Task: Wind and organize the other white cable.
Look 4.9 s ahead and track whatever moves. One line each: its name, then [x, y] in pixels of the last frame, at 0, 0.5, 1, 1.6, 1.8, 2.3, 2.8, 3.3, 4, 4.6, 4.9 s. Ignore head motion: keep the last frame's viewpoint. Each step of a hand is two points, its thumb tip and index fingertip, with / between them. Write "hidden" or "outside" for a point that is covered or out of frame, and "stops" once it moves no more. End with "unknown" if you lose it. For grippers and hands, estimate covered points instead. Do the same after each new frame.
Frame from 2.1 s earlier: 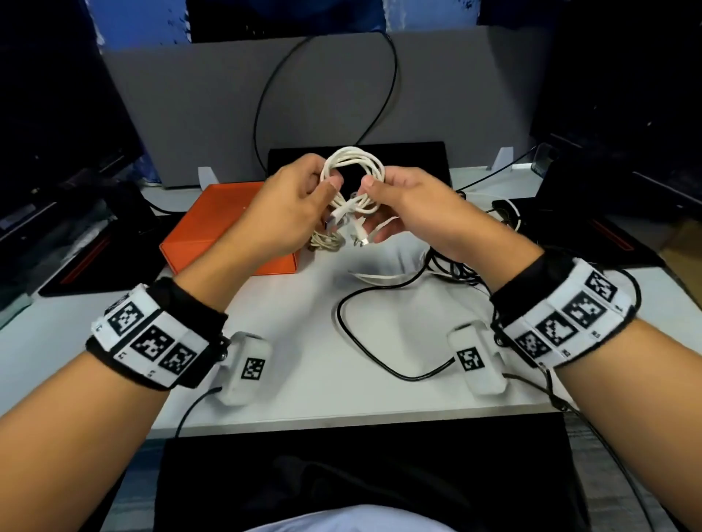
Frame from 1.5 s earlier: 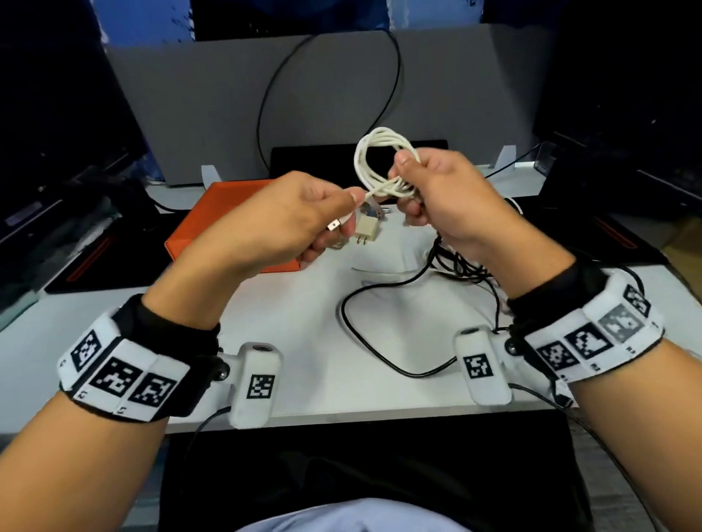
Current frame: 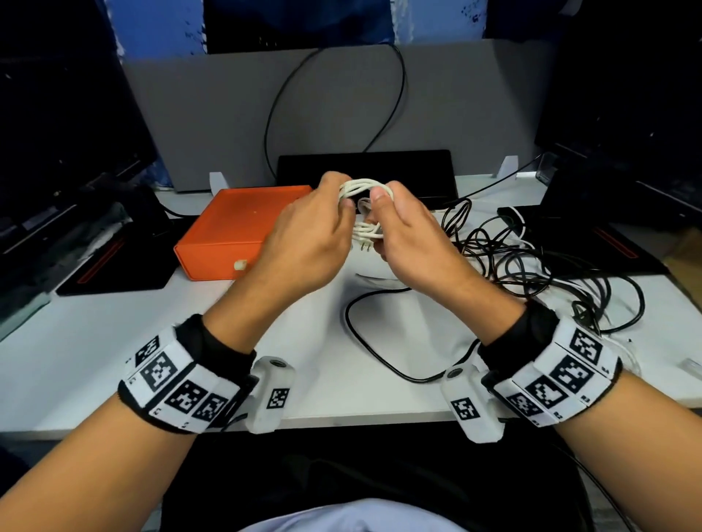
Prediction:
coiled white USB cable: [365, 206] [372, 204] [371, 199] [381, 193] [378, 195] [380, 197] [379, 191] [381, 190] [373, 215] [368, 224] [377, 231]
left hand: [353, 197]/[353, 199] [357, 171]/[360, 215] [364, 182]/[346, 225] [383, 202]/[367, 170] [368, 198]/[363, 185] [350, 182]/[349, 178] [361, 209]/[364, 210] [366, 192]/[357, 232] [359, 209]/[360, 217] [354, 208]/[350, 224] [360, 214]/[336, 235]
right hand: [370, 186]/[368, 220] [388, 156]/[378, 201] [383, 161]/[390, 200] [399, 152]/[402, 197] [395, 157]/[394, 207] [393, 167]/[392, 208] [397, 159]/[393, 200] [393, 163]/[394, 205] [382, 196]/[384, 221] [362, 217]/[383, 231] [397, 213]/[405, 222]

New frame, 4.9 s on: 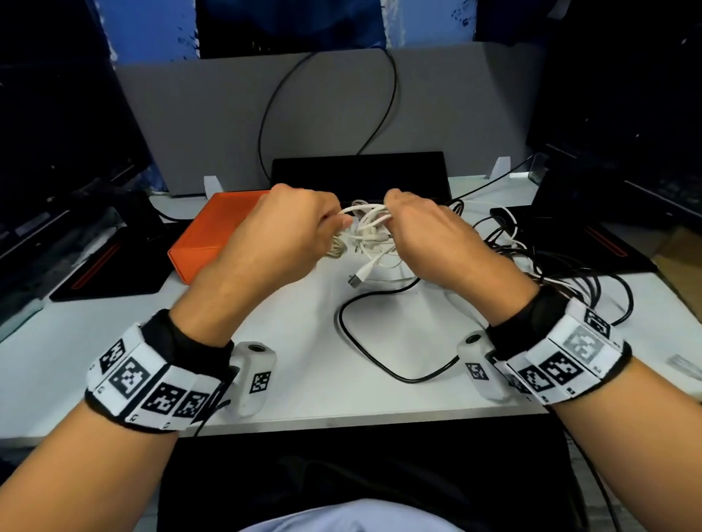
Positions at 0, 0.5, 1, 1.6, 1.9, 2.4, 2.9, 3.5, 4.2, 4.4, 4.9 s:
coiled white USB cable: [369, 233] [374, 229] [362, 222] [367, 214] [366, 214] [356, 226] [361, 201] [359, 195] [356, 181] [356, 183] [384, 175]
left hand: [351, 216]/[328, 237] [373, 199]/[372, 199] [357, 194]/[356, 212] [350, 187]/[357, 214] [356, 185]/[355, 217] [355, 192]/[353, 215] [350, 162]/[338, 201] [340, 164]/[335, 203] [320, 148]/[326, 189] [320, 148]/[326, 191] [327, 217]/[334, 215]
right hand: [388, 215]/[396, 224] [394, 209]/[395, 218] [371, 211]/[377, 189] [389, 193]/[377, 208] [403, 148]/[407, 182] [346, 206]/[344, 216] [374, 187]/[389, 190] [375, 171]/[374, 189] [387, 134]/[381, 176] [383, 152]/[378, 178] [406, 154]/[398, 177]

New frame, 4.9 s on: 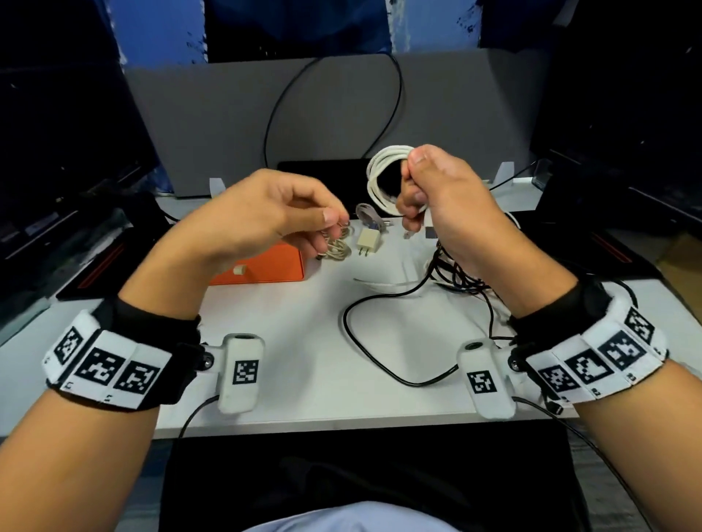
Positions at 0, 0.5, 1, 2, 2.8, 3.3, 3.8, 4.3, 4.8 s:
coiled white USB cable: [391, 180] [368, 179] [371, 181] [364, 175] [381, 181] [370, 181] [357, 178] [353, 186] [346, 206]
left hand: [334, 220]/[340, 219] [329, 174]/[331, 177] [361, 195]/[350, 196] [338, 162]/[334, 200] [350, 169]/[345, 204] [343, 166]/[334, 197] [320, 160]/[332, 189] [320, 175]/[342, 198] [326, 193]/[338, 202]
right hand: [413, 159]/[405, 182] [398, 162]/[392, 192] [394, 161]/[387, 185] [390, 175]/[372, 187] [386, 177]/[376, 175] [371, 195]/[361, 204] [418, 165]/[391, 178] [400, 189]/[379, 190] [381, 208]/[362, 222]

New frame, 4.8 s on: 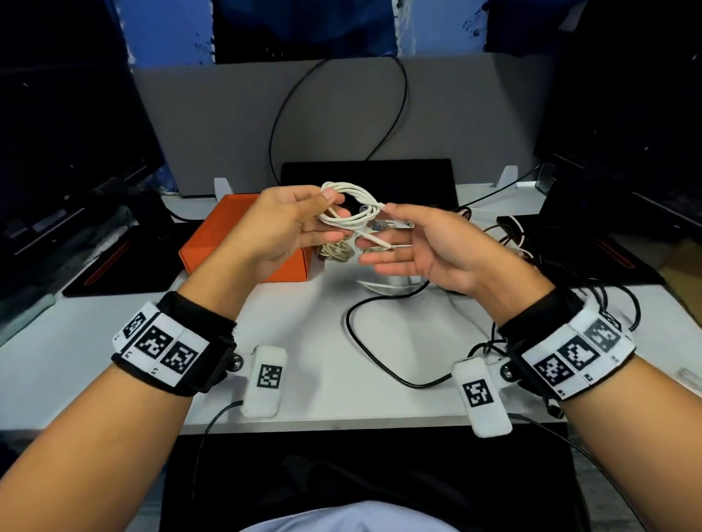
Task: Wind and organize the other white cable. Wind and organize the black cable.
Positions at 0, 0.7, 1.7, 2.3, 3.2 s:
coiled white USB cable: [351, 207] [339, 281] [340, 268] stops
thin black cable: hidden hidden [509, 336] [509, 336] [479, 295]
long loose white cable: [393, 286] [393, 286] [421, 245] [458, 185] [537, 294]
tangle of black cables: [510, 258] [510, 258] [510, 258] [500, 272] [505, 270]
left hand: [331, 194]/[343, 203] [345, 276]/[341, 273] [407, 242]/[383, 247] [430, 106]/[421, 123] [447, 288]/[439, 290]
right hand: [386, 210]/[367, 223] [359, 263]/[363, 272] [423, 249]/[427, 256] [455, 262]/[461, 240] [465, 290]/[473, 289]

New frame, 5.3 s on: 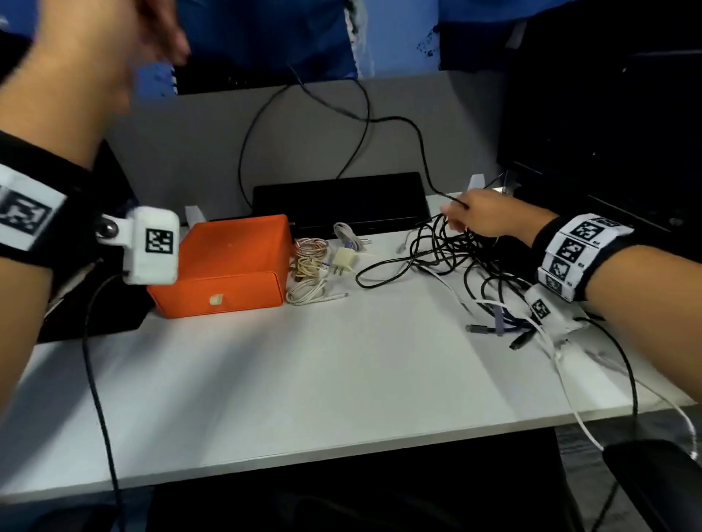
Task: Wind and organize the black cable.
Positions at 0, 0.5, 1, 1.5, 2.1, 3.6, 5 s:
thin black cable: [395, 121] [397, 176] [378, 198] [385, 139] [293, 91] [262, 312] [237, 254]
right hand: [441, 208]/[460, 233] [391, 190]/[397, 197] [386, 209]/[421, 206] [411, 213]/[429, 211] [419, 172]/[419, 172] [311, 262]/[312, 275] [331, 210]/[319, 209]

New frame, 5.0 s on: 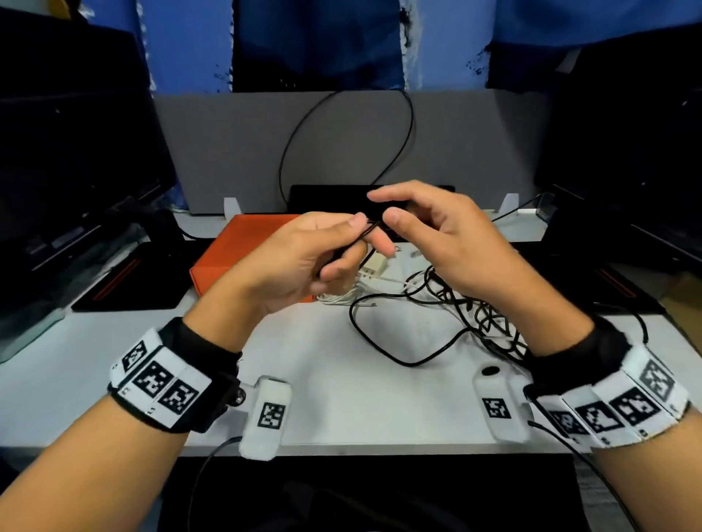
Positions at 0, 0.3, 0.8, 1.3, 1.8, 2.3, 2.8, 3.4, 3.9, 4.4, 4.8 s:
thin black cable: [362, 241] [384, 245] [360, 215] [374, 235] [387, 267] [406, 248] [384, 245] [373, 239] [379, 261] [337, 192] [357, 235]
left hand: [363, 221]/[389, 254] [376, 224]/[394, 254] [342, 176]/[392, 186] [378, 230]/[389, 244] [386, 243]/[409, 266] [390, 217]/[439, 242] [380, 205]/[412, 237] [370, 239]/[365, 264] [377, 243]/[392, 274] [306, 157]/[361, 159] [363, 218]/[366, 222]
right hand: [385, 213]/[372, 212] [390, 212]/[396, 248] [383, 211]/[368, 223] [370, 262]/[384, 270] [386, 223]/[407, 251] [400, 193]/[426, 235] [405, 188]/[402, 213] [371, 264]/[385, 276] [381, 230]/[378, 261] [382, 225]/[359, 225] [376, 276]/[379, 287]

